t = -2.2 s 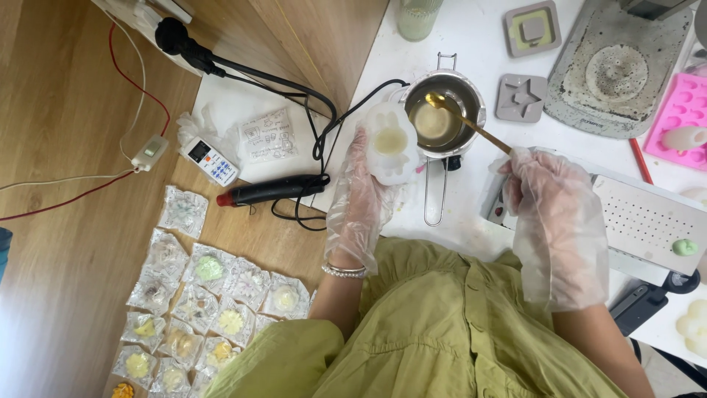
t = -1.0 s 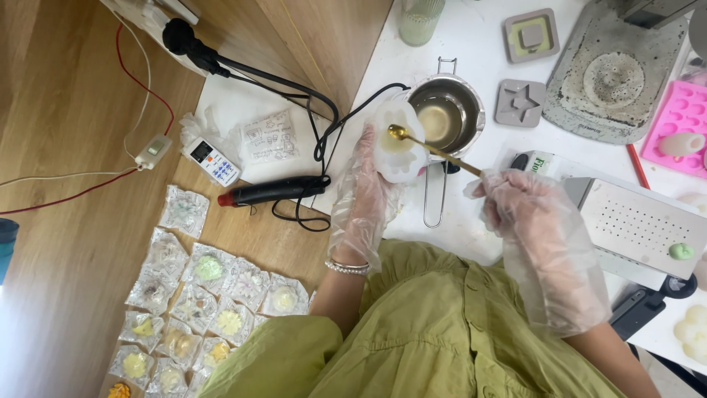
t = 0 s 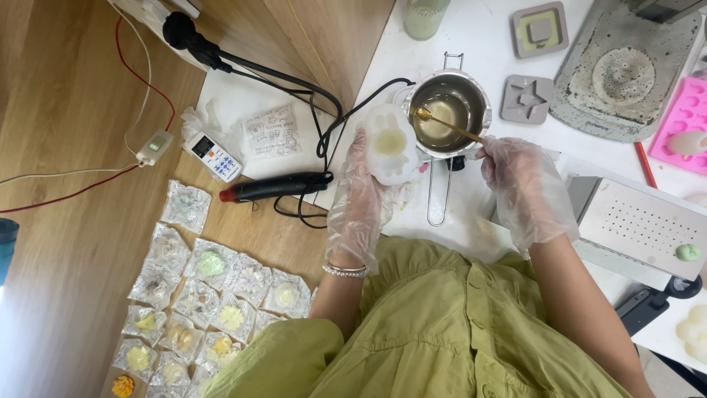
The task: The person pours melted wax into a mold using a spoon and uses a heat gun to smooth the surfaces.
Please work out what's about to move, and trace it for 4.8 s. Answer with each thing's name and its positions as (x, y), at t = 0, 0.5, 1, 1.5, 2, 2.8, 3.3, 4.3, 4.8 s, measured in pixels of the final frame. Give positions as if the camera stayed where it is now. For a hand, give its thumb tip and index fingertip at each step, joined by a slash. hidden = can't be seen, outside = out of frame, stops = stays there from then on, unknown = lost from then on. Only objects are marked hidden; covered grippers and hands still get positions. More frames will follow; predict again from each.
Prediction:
white silicone mold: (390, 145) (406, 136) (403, 138) (400, 145) stops
long gold spoon: (452, 126) (458, 132) (465, 128) (458, 126) (460, 120) (475, 113) (454, 125) (468, 125) (457, 127)
left hand: (357, 133)/(382, 125) (372, 122)/(397, 114) (372, 125)/(395, 117) (366, 130)/(392, 120) (369, 129)/(394, 121) (370, 126)/(396, 115) (364, 132)/(385, 123) (370, 126)/(397, 118) (366, 129)/(392, 124)
right hand: (488, 139)/(487, 149) (515, 154)/(508, 170) (512, 161)/(494, 172) (494, 136)/(487, 150) (513, 142)/(503, 161) (524, 138)/(514, 154) (488, 140)/(485, 154) (521, 153)/(513, 162) (495, 138)/(486, 153)

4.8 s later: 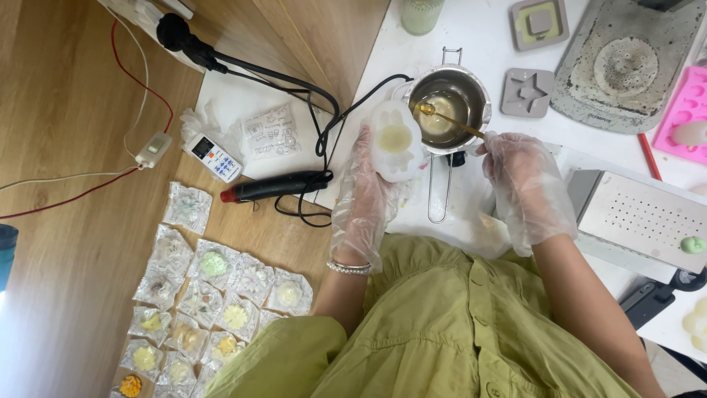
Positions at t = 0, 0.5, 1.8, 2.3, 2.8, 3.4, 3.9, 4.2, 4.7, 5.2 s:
long gold spoon: (454, 123) (466, 118) (451, 120) (456, 133) (458, 132) (457, 114) (460, 109) (440, 133) (469, 112) (452, 116)
left hand: (361, 128)/(388, 121) (362, 125)/(387, 117) (358, 125)/(384, 117) (361, 121)/(389, 110) (363, 119)/(389, 107) (356, 122)/(382, 114) (359, 119)/(385, 112) (364, 120)/(389, 106) (361, 120)/(385, 109) (353, 124)/(380, 116)
right hand: (492, 132)/(483, 148) (519, 140)/(506, 160) (490, 136)/(485, 146) (522, 152)/(510, 164) (510, 171)/(503, 176) (493, 127)/(490, 137) (514, 129)/(505, 141) (504, 156)/(491, 161) (529, 139)/(518, 149) (490, 129)/(482, 149)

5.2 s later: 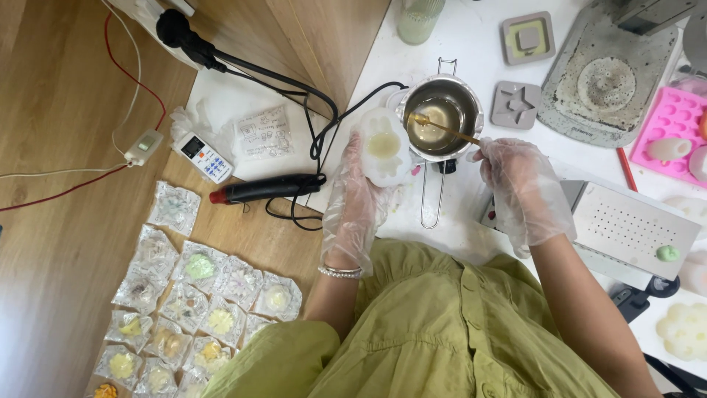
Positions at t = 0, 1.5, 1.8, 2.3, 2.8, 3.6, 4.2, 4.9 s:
long gold spoon: (447, 129) (454, 129) (452, 128) (433, 152) (475, 120) (458, 130) (429, 156) (456, 131)
right hand: (483, 144)/(475, 163) (487, 144)/(474, 164) (496, 146)/(486, 158) (480, 182)/(467, 192) (525, 149)/(512, 162) (507, 149)/(494, 165) (478, 188)/(468, 188) (498, 143)/(483, 160)

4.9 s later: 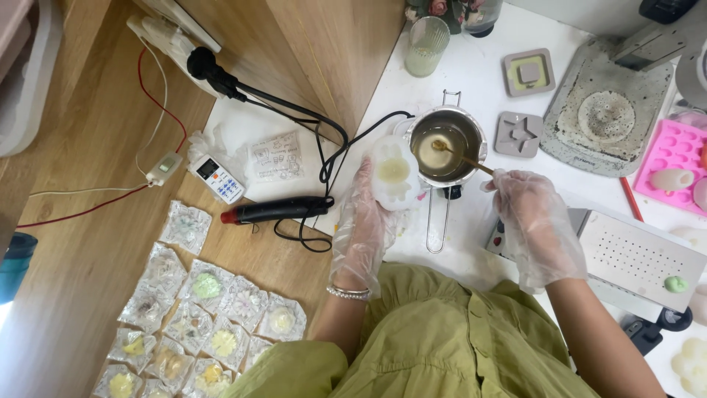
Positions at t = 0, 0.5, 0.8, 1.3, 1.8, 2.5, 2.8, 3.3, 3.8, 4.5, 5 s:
long gold spoon: (464, 158) (456, 157) (450, 171) (448, 184) (457, 164) (443, 157) (449, 165) (438, 179) (469, 159) (464, 161) (427, 181)
left hand: (364, 159)/(389, 154) (366, 159)/(391, 152) (373, 162)/(393, 153) (371, 159)/(394, 150) (358, 164)/(382, 153) (352, 158)/(376, 149) (361, 160)/(386, 149) (362, 158)/(389, 146) stops
right hand: (504, 171)/(490, 187) (500, 173)/(486, 191) (505, 190)/(489, 208) (490, 225)/(477, 226) (495, 182)/(481, 196) (486, 171)/(476, 188) (504, 192)/(490, 203) (487, 222)/(473, 222) (507, 177)/(494, 190) (514, 186)/(499, 194) (469, 219)/(457, 219)

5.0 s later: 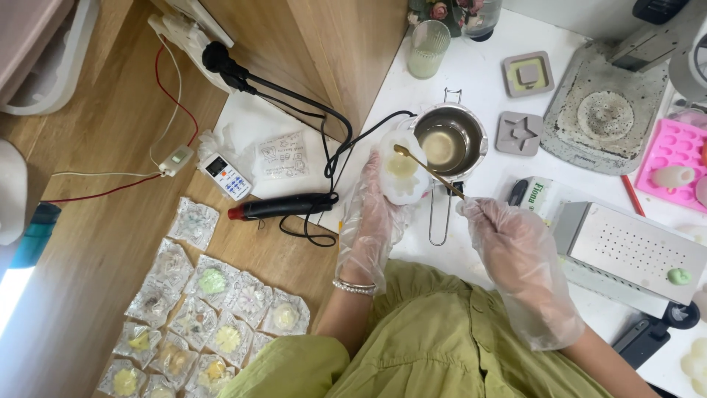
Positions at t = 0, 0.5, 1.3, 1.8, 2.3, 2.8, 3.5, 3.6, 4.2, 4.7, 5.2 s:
long gold spoon: (431, 172) (469, 146) (460, 155) (437, 183) (472, 155) (453, 162) (450, 180) (450, 182) (473, 153) (464, 158) (445, 174)
left hand: (372, 153)/(397, 143) (368, 154)/(392, 148) (368, 156)/(390, 150) (378, 158)/(402, 151) (371, 160)/(392, 154) (365, 159)/(388, 155) (384, 155)/(404, 151) (382, 157)/(402, 152) (377, 160)/(402, 154) (375, 156)/(398, 150) (384, 150)/(407, 144)
right hand: (471, 209)/(460, 209) (507, 173)/(488, 188) (508, 177)/(493, 188) (478, 217)/(470, 223) (507, 177)/(490, 193) (490, 173)/(482, 185) (488, 218)/(476, 225) (486, 224)/(474, 224) (506, 169)/(490, 185) (502, 179)/(493, 193) (488, 207)/(474, 217)

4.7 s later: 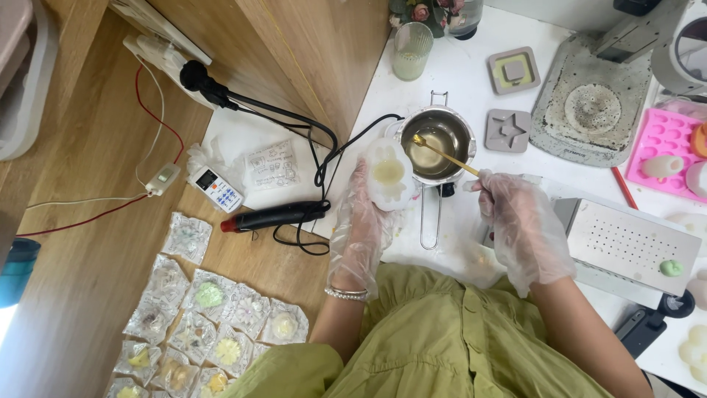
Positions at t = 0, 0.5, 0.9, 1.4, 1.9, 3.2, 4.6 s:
long gold spoon: (447, 157) (427, 175) (448, 159) (442, 152) (445, 153) (446, 155) (463, 150)
right hand: (486, 176)/(478, 190) (471, 206)/(459, 216) (488, 195)/(475, 202) (476, 160)/(467, 180) (495, 171)/(485, 186) (482, 160)/(478, 174) (506, 173)/(491, 188)

